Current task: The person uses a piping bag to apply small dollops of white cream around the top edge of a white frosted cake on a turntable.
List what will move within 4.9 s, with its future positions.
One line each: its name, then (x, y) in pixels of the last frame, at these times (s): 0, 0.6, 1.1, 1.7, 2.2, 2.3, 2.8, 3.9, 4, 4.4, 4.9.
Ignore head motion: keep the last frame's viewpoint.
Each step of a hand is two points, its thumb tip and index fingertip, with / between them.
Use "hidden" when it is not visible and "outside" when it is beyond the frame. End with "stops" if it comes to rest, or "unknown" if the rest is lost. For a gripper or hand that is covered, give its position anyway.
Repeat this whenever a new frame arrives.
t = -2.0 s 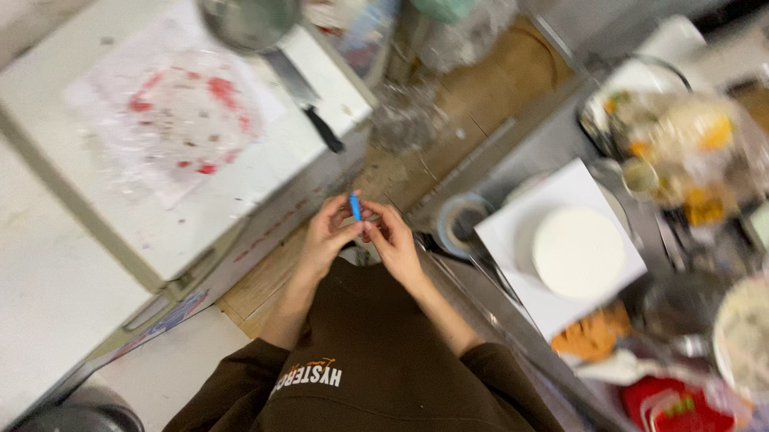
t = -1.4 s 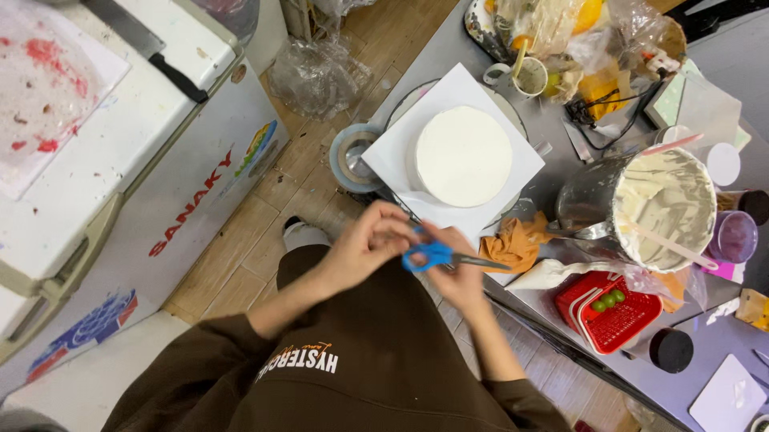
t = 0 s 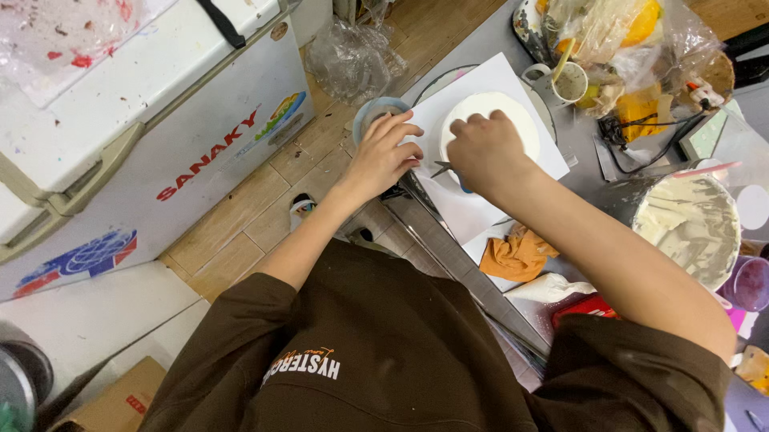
blue-handled scissors: (449, 169) hidden hidden (565, 243) (479, 233) (482, 230) hidden hidden hidden hidden (495, 223)
clear plastic cake collar strip: hidden hidden hidden hidden hidden hidden hidden (379, 123) (354, 142) (322, 156) (321, 169)
left hand: (416, 165)/(415, 157) (414, 165)/(415, 157) (410, 161)/(414, 151) (424, 198)/(425, 175) (439, 164)/(439, 100) (434, 149)/(433, 101) (365, 124)/(346, 96) (383, 133)/(378, 127) (367, 146)/(355, 134) (322, 200)/(315, 187) (332, 227)/(328, 189)
right hand: (467, 161)/(469, 162) (435, 164)/(431, 158) (436, 173)/(433, 172) (542, 250)/(565, 238) (471, 236)/(482, 238) (471, 232)/(482, 231) (480, 224)/(489, 222) (509, 256)/(512, 252) (506, 255)/(508, 253) (376, 166)/(340, 146) (339, 188)/(338, 173)

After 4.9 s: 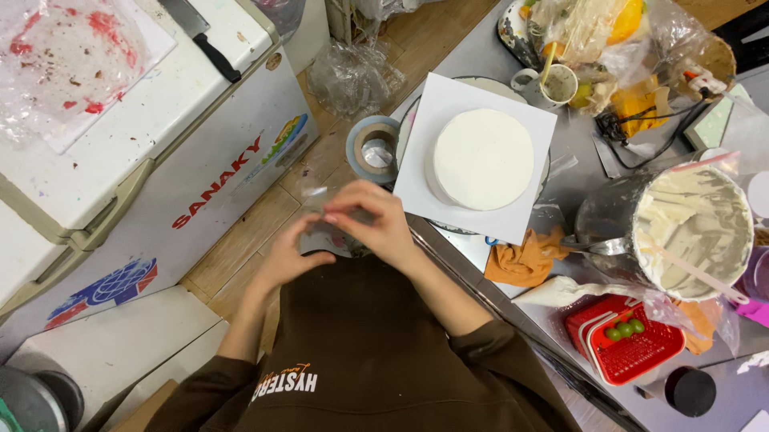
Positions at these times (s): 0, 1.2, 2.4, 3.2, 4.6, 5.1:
clear plastic cake collar strip: (316, 202) (440, 186) (437, 177) (334, 157) (374, 206) (336, 237)
left hand: (335, 254)/(328, 218) (430, 181)/(437, 161) (422, 161)/(418, 154) (376, 204)/(384, 198) (374, 236)/(372, 231) (339, 256)/(327, 237)
right hand: (332, 219)/(330, 205) (469, 201)/(475, 209) (477, 199)/(484, 206) (432, 227)/(452, 218) (434, 246)/(440, 240) (344, 254)/(347, 224)

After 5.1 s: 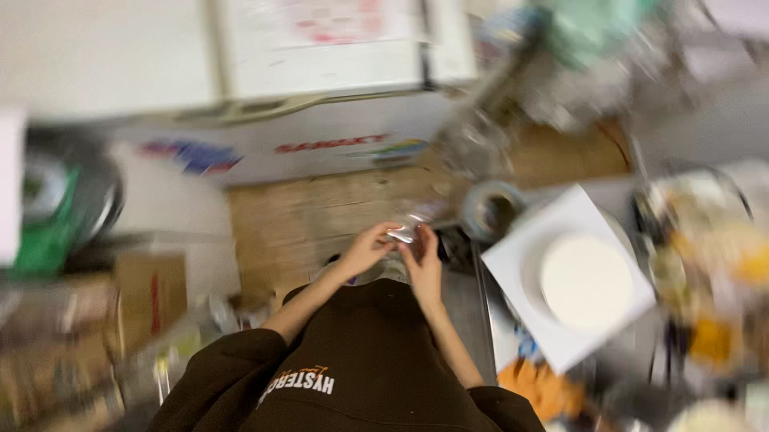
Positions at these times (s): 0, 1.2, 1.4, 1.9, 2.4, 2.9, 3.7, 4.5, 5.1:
clear plastic cake collar strip: (405, 229) hidden hidden hidden (338, 285) (390, 248) (436, 252) (488, 270) (499, 268)
left hand: (394, 245)/(396, 224) (351, 326)/(351, 311) (348, 321)/(346, 306) (354, 303)/(349, 287) (335, 286)/(329, 267) (381, 253)/(402, 238) (427, 253)/(456, 262) (511, 260)/(524, 246) (518, 263)/(536, 246)
right hand: (403, 246)/(423, 226) (159, 423)/(167, 411) (174, 422)/(175, 417) (209, 393)/(207, 387) (284, 282)/(287, 282) (401, 267)/(409, 261) (434, 276)/(449, 273) (490, 288)/(498, 294) (491, 282)/(506, 285)

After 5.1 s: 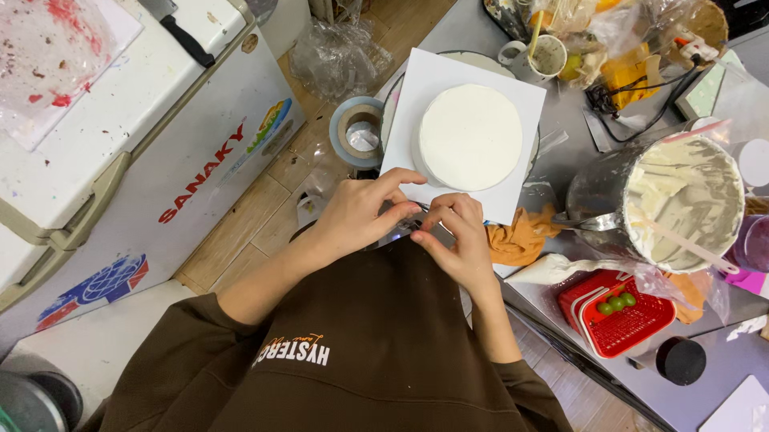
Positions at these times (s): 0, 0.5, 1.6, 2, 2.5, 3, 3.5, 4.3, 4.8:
clear plastic cake collar strip: (406, 223) (404, 218) (418, 188) (424, 178) stops
left hand: (416, 208)/(419, 179) (416, 198)/(420, 170) (402, 191)/(390, 179) (411, 171)/(400, 161) (417, 163)/(404, 150) (416, 160)/(403, 146) (417, 162)/(404, 147) (416, 161)/(404, 156) (409, 191)/(408, 179)
right hand: (412, 237)/(428, 229) (414, 225)/(431, 224) (445, 202)/(454, 203) (450, 191)/(460, 199) (451, 191)/(462, 200) (452, 190)/(462, 199) (464, 189)/(481, 205) (506, 194)/(520, 180) (545, 184)/(555, 161)

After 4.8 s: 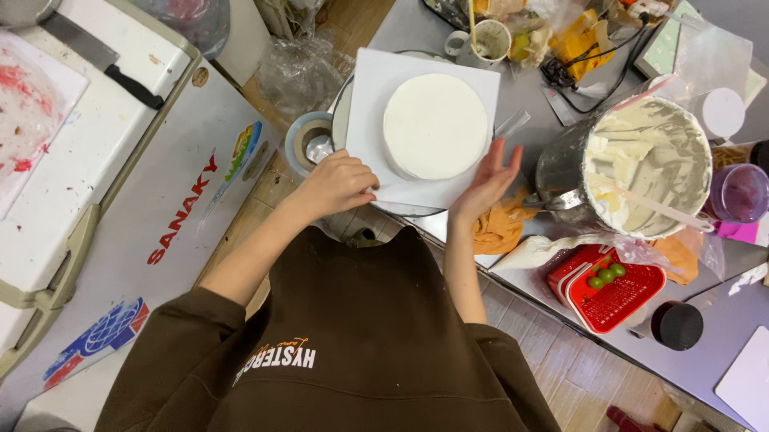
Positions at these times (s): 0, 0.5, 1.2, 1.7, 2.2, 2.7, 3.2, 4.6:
white frosted cake on square board: (434, 127) (434, 121) (426, 111) (415, 114) (414, 119) (408, 124) (410, 123) (413, 131)
clear plastic cake collar strip: (390, 182) (389, 170) (386, 166) (380, 162) (373, 169) (375, 169) (373, 168) (381, 180)
left hand: (374, 199)/(371, 188) (368, 196)/(361, 181) (367, 187)/(361, 171) (364, 165)/(347, 160) (349, 185)/(341, 173) (358, 166)/(342, 151) (358, 163)/(335, 149) (307, 156)/(275, 113)
right hand: (510, 172)/(519, 147) (493, 170)/(508, 143) (473, 173)/(492, 149) (508, 145)/(521, 125) (461, 177)/(484, 153) (504, 147)/(520, 129) (402, 184)/(481, 153) (395, 187)/(481, 154)

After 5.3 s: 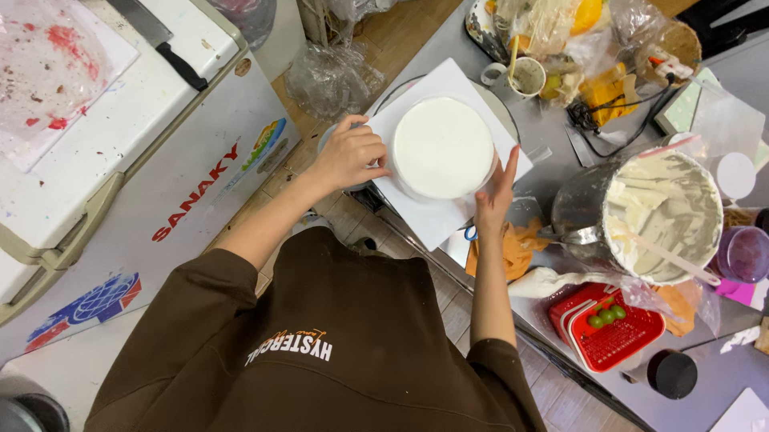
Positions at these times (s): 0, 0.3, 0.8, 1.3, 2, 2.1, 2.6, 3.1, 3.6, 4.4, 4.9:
blue-handled scissors: (471, 232) (471, 232) hidden hidden (484, 218) (475, 205) (474, 204) (471, 205) (454, 194) (428, 195) (423, 196)
left hand: (389, 175)/(376, 164) (402, 187)/(374, 177) (407, 187)/(380, 177) (409, 186)/(381, 176) (408, 185)/(381, 175) (407, 184)/(381, 173) (409, 188)/(383, 175) (428, 213)/(381, 161) (425, 203)/(374, 157) stops
right hand: (479, 194)/(519, 150) (537, 192)/(557, 177) (470, 225)/(480, 225) (470, 223)/(478, 225) (456, 217)/(517, 206) (442, 210)/(499, 202) (443, 209)/(507, 206) (441, 208)/(505, 207) (470, 224)/(460, 176) (440, 205)/(436, 179) (434, 214)/(432, 182)

